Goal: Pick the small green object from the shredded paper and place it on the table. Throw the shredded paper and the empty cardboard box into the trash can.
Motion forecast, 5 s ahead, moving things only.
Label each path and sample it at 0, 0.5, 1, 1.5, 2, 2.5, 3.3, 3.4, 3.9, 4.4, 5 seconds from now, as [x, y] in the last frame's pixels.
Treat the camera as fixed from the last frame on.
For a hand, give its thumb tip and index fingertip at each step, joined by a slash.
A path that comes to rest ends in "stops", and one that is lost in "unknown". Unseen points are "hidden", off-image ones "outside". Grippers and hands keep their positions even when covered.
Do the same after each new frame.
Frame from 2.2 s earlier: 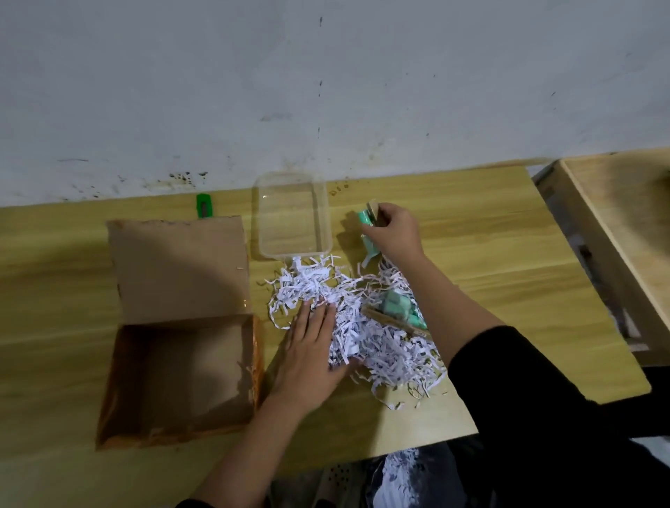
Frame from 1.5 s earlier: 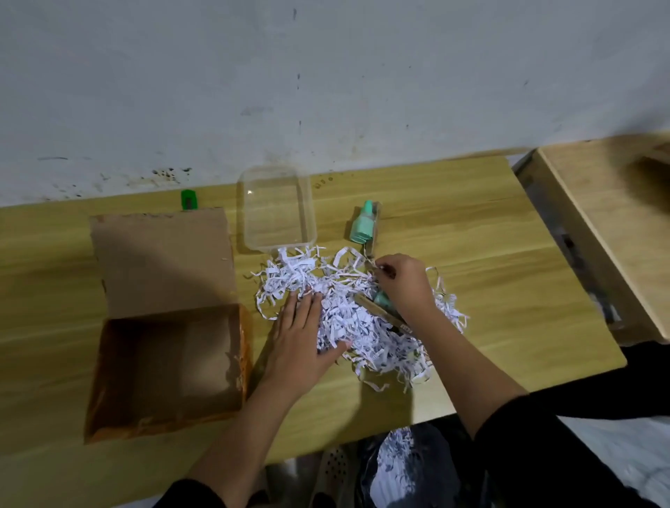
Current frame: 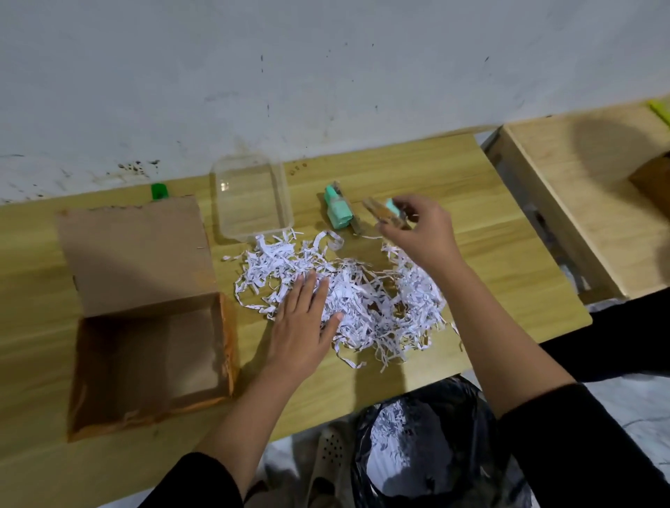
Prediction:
pile of white shredded paper: [351, 296] [351, 296] [341, 297] [336, 303] [340, 316] [461, 313] [415, 442] [391, 442] stops
left hand: [342, 313]/[324, 272] [338, 307]/[323, 271] [320, 283]/[282, 237] [336, 312]/[321, 290] [328, 311]/[327, 296] [508, 340]/[497, 321] outside/[518, 485] outside/[520, 480] [397, 344]/[383, 311] [310, 333]/[273, 302] [307, 333]/[268, 298]
right hand: [378, 225]/[391, 198] [373, 220]/[384, 200] [388, 282]/[412, 242] [352, 319]/[359, 290] [358, 323]/[360, 319] [545, 377]/[559, 395] outside outside/[544, 505] [474, 343]/[477, 317] [402, 273]/[410, 251] [316, 291]/[349, 243]

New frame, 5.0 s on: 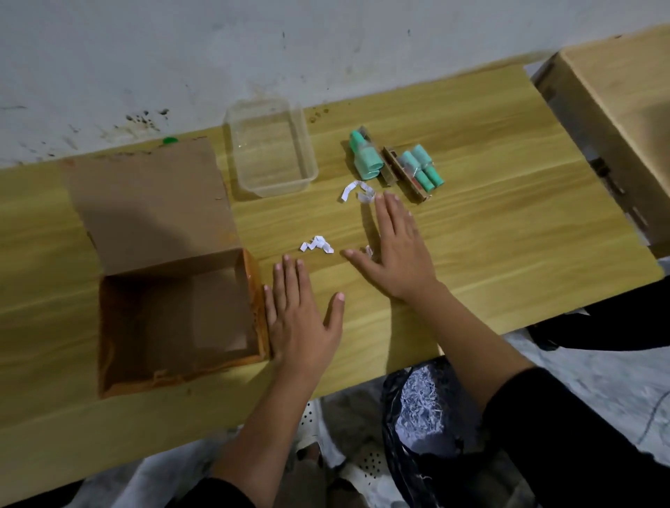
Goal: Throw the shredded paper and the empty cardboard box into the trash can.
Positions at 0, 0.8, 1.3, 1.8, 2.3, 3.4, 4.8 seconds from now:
open brown cardboard box: [173, 281] [173, 281] [173, 281] [173, 281] [173, 281] [209, 264] [433, 428]
small white paper scraps: [357, 192] [317, 224] [336, 236] [477, 340] [515, 436] hidden hidden
left hand: [339, 292]/[294, 257] [339, 294]/[286, 262] [341, 295]/[287, 261] [377, 309]/[350, 272] [436, 340]/[416, 297] [102, 362]/[95, 326] [560, 465]/[548, 418]
right hand: [347, 248]/[382, 194] [299, 240]/[311, 205] [342, 253]/[336, 249] [486, 370]/[476, 358] [548, 449]/[561, 439] [258, 324]/[255, 281] outside

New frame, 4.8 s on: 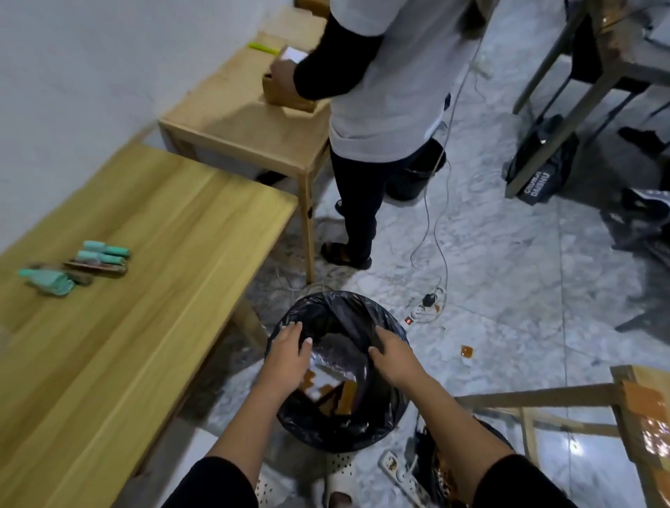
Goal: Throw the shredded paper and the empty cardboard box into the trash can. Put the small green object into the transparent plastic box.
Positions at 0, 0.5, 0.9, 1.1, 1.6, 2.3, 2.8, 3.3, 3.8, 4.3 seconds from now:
mint green bundle on cardboard strip: [50, 280] [50, 280] [50, 280] [50, 280] [42, 273] [24, 277] outside outside outside outside
mint green tubes on cardboard strip: [100, 258] [100, 258] [100, 258] [100, 258] [75, 247] [58, 257] outside outside outside outside
left hand: [311, 336]/[299, 318] [102, 273]/[93, 261] outside outside outside outside outside outside outside outside
right hand: [369, 345]/[377, 324] [189, 265]/[203, 242] [70, 269]/[85, 238] [31, 282]/[75, 235] [17, 281]/[43, 233] [5, 286]/[33, 262] outside outside outside outside

